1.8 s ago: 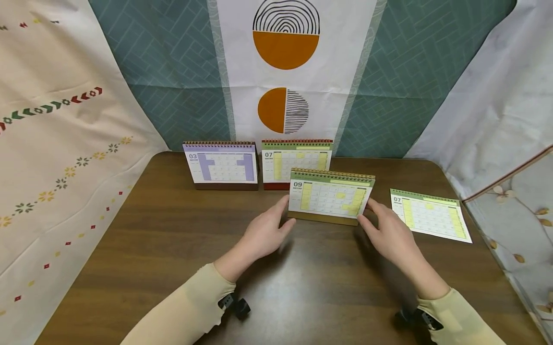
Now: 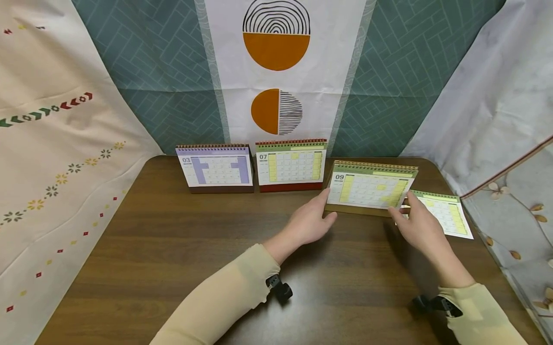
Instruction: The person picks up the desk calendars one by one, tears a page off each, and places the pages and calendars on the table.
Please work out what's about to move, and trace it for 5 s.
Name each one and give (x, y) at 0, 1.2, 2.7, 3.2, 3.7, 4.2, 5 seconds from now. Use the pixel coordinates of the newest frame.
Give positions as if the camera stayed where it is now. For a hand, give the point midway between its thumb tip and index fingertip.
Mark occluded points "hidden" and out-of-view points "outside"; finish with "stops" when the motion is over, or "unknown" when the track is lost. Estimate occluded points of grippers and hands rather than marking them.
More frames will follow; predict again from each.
green desk calendar with tan base: (370, 188) (367, 176) (366, 165) stops
left hand: (330, 199) (329, 191) (331, 182) (331, 181) (331, 182) (332, 182) (301, 184)
right hand: (391, 201) (385, 186) (385, 176) (386, 176) (385, 176) (391, 177) (360, 173)

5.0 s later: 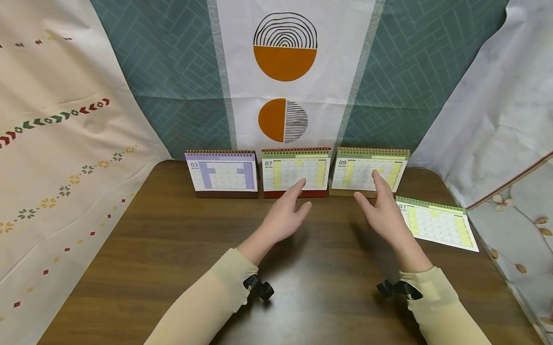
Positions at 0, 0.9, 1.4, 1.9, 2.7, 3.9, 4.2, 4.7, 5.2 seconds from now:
green desk calendar with red base: (296, 172) (296, 172) (296, 172) (296, 173) (296, 172) (296, 180) (296, 185) (298, 191) (299, 191)
left hand: (305, 190) (269, 182) (265, 182) (264, 183) (265, 184) (264, 191) stops
right hand: (363, 181) (332, 182) (326, 183) (324, 184) (322, 185) (324, 193) (322, 196) (323, 202) (326, 201)

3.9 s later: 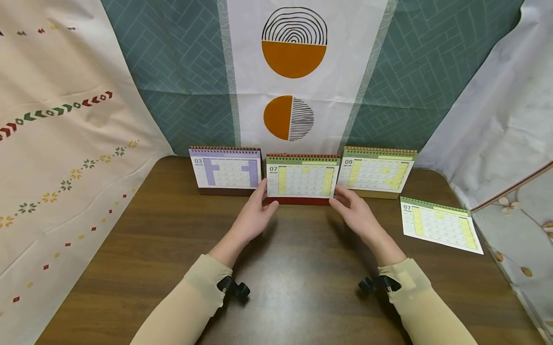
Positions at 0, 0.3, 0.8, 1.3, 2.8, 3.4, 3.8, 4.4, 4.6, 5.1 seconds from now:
green desk calendar with red base: (302, 179) (302, 184) (303, 190) (305, 190) (309, 178) (302, 175) (303, 176) (301, 171) stops
right hand: (329, 193) (327, 196) (329, 202) (331, 200) (343, 181) (326, 190) (323, 190) (331, 183) stops

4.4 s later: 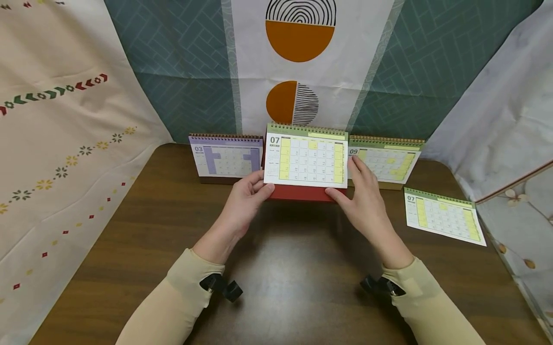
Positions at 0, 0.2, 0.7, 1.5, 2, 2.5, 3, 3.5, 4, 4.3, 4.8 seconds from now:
right hand: (336, 174) (335, 174) (334, 175) (336, 177) (336, 175) (337, 173) (343, 172) (337, 174) (329, 179) (314, 183) (306, 185)

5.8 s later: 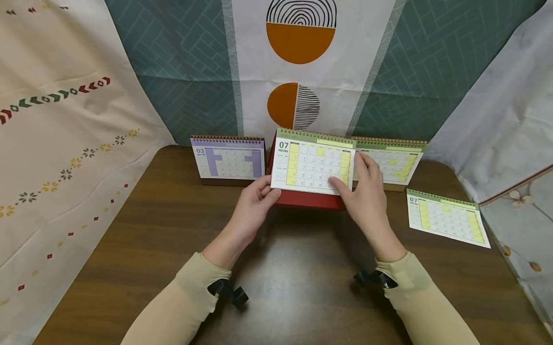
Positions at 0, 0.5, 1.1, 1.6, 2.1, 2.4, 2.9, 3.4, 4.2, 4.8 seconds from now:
left hand: (280, 184) (280, 184) (280, 184) (277, 182) (278, 183) (278, 183) (282, 187) (280, 185) (285, 189) (289, 192)
right hand: (341, 166) (341, 164) (342, 161) (351, 158) (352, 163) (355, 161) (358, 166) (335, 187) (314, 195) (313, 197)

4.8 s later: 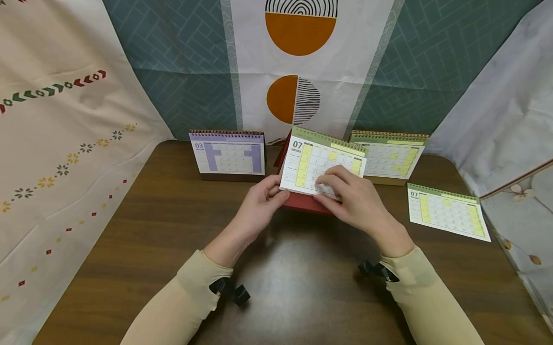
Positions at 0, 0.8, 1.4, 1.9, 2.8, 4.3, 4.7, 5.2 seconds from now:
left hand: (289, 187) (292, 191) (294, 193) (294, 192) (294, 193) stops
right hand: (313, 192) (299, 191) (295, 191) (294, 191) (292, 191) (293, 194) stops

